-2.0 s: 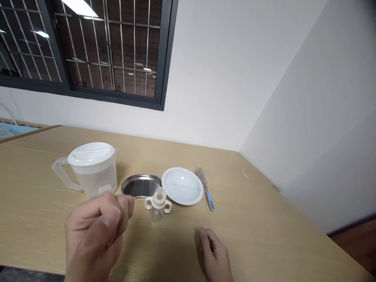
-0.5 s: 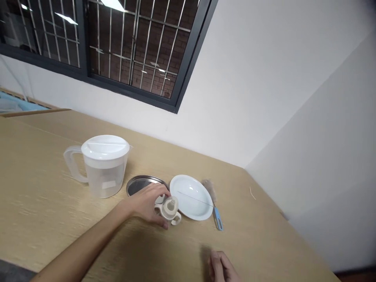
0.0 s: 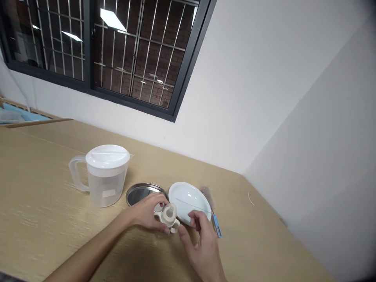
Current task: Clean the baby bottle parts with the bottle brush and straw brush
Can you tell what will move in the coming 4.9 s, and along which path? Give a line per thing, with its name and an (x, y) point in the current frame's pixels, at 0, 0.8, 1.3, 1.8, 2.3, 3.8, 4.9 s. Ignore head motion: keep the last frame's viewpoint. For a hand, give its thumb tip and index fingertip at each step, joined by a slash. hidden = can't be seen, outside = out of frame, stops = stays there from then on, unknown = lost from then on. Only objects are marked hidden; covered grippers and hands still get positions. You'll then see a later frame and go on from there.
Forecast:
clear bottle cap: (170, 211) (169, 207) (171, 207) (171, 208) (172, 209) (172, 210) (201, 196)
left hand: (166, 236)/(170, 210) (163, 224)/(167, 210) (165, 224)/(172, 214) (168, 228)/(172, 223) (171, 233)/(172, 223) (169, 232)/(168, 223) (168, 227)/(173, 205)
right hand: (182, 225)/(188, 219) (165, 220)/(172, 206) (165, 217)/(172, 209) (165, 214)/(171, 212) (168, 218)/(171, 213) (168, 219)/(169, 213) (197, 196)/(207, 191)

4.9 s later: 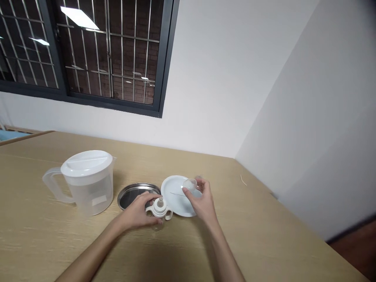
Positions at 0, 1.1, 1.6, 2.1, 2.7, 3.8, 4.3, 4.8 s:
clear bottle cap: (190, 186) (185, 197) (184, 200) (186, 200) hidden hidden hidden hidden
left hand: (159, 223)/(163, 200) (160, 221)/(164, 202) (160, 221)/(164, 204) (160, 222)/(164, 203) (159, 222)/(163, 201) (156, 219)/(167, 206) stops
right hand: (186, 188)/(195, 181) (181, 198)/(184, 190) (183, 201)/(182, 194) (186, 199)/(186, 196) (164, 209)/(169, 196) (156, 211)/(164, 203) (158, 211)/(165, 204) (165, 213)/(161, 195)

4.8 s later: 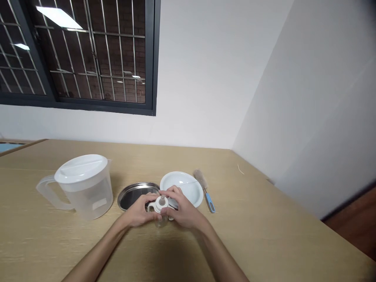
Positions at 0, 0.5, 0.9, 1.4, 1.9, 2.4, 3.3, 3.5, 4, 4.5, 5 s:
white screw collar ring: (162, 203) (162, 202) (162, 202) (171, 192) (165, 194) (169, 188) (194, 173) (196, 172) (195, 173) (186, 178) (176, 181)
clear silicone nipple: (162, 199) (163, 198) (162, 198) (173, 186) (168, 188) (173, 183) hidden hidden hidden (190, 175) (179, 176)
weighted bottle straw with round disc: hidden hidden hidden hidden hidden (165, 197) (165, 186) (175, 181) (183, 197) (183, 205) (183, 205)
left hand: (164, 217)/(167, 203) (163, 218)/(168, 202) (162, 218)/(168, 200) (164, 218)/(165, 197) (165, 202)/(163, 206) (165, 204)/(161, 209) (163, 187)/(160, 190) (171, 183)/(170, 183) (177, 198)/(176, 195) (178, 190)/(176, 173) (177, 186)/(176, 176)
right hand: (164, 209)/(160, 192) (165, 207)/(168, 184) (160, 210)/(163, 187) (171, 194)/(174, 180) (166, 198)/(171, 184) (175, 188)/(176, 181) (198, 173)/(200, 172) (201, 173)/(202, 171) (199, 173)/(201, 172) (187, 179)/(192, 173) (180, 188)/(185, 175)

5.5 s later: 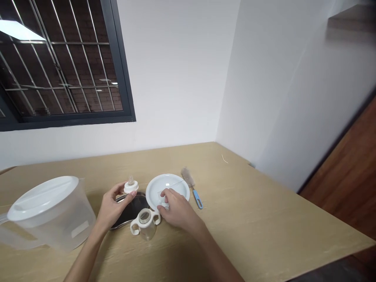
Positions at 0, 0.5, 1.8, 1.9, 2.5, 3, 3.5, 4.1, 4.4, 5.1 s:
white screw collar ring: (131, 187) (134, 194) (154, 187) (158, 185) (161, 194) (159, 195) (157, 186) (157, 189) stops
clear silicone nipple: (130, 180) (135, 186) (159, 185) (163, 184) (165, 195) (163, 196) (162, 185) (163, 189) stops
weighted bottle straw with round disc: (163, 204) (169, 198) hidden hidden hidden hidden hidden hidden hidden hidden
left hand: (135, 191)/(131, 183) (138, 198)/(135, 188) (153, 194)/(156, 181) (157, 191)/(160, 179) (159, 203)/(165, 179) (158, 208)/(165, 178) (159, 196)/(160, 177) (159, 196)/(159, 185) stops
right hand: (162, 206)/(161, 199) (171, 192)/(170, 189) (163, 194)/(161, 181) (166, 191)/(165, 178) (171, 186)/(177, 167) (170, 185)/(175, 169) (169, 189)/(171, 175) (163, 190)/(168, 178) stops

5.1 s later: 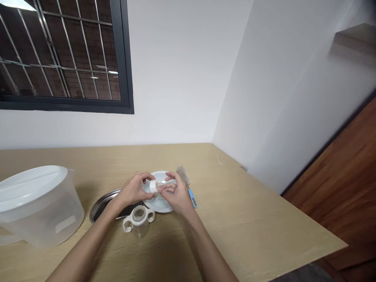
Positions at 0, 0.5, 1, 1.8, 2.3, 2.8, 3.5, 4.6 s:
white screw collar ring: (153, 186) (153, 185) (153, 184) (152, 183) (152, 182) (155, 183) (155, 181) (125, 183)
blue-handled bottle brush: (188, 186) (188, 186) (188, 186) (188, 186) (188, 186) (188, 186) (188, 186) (188, 164)
left hand: (154, 194)/(155, 182) (154, 194)/(154, 181) (156, 193)/(154, 181) (153, 191)/(153, 180) (153, 190)/(152, 180) (153, 190)/(156, 172) (156, 189)/(155, 171) (126, 189)/(122, 179)
right hand: (160, 189)/(167, 175) (163, 189)/(165, 175) (164, 185)/(167, 177) (166, 185)/(165, 176) (170, 178)/(165, 176) (159, 186)/(166, 175) (184, 174)/(187, 170) (189, 174)/(191, 174)

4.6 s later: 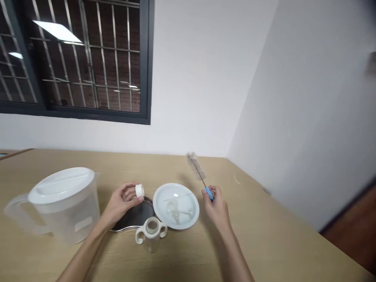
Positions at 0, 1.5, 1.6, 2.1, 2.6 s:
white screw collar ring: (140, 190) (132, 191) stops
blue-handled bottle brush: (202, 179) (168, 194) (164, 196) stops
left hand: (141, 197)/(137, 186) (135, 199)/(130, 181) (135, 199)/(130, 182) (135, 196)/(131, 181) (137, 197)/(134, 185)
right hand: (203, 189)/(205, 189) (178, 202)/(174, 199) stops

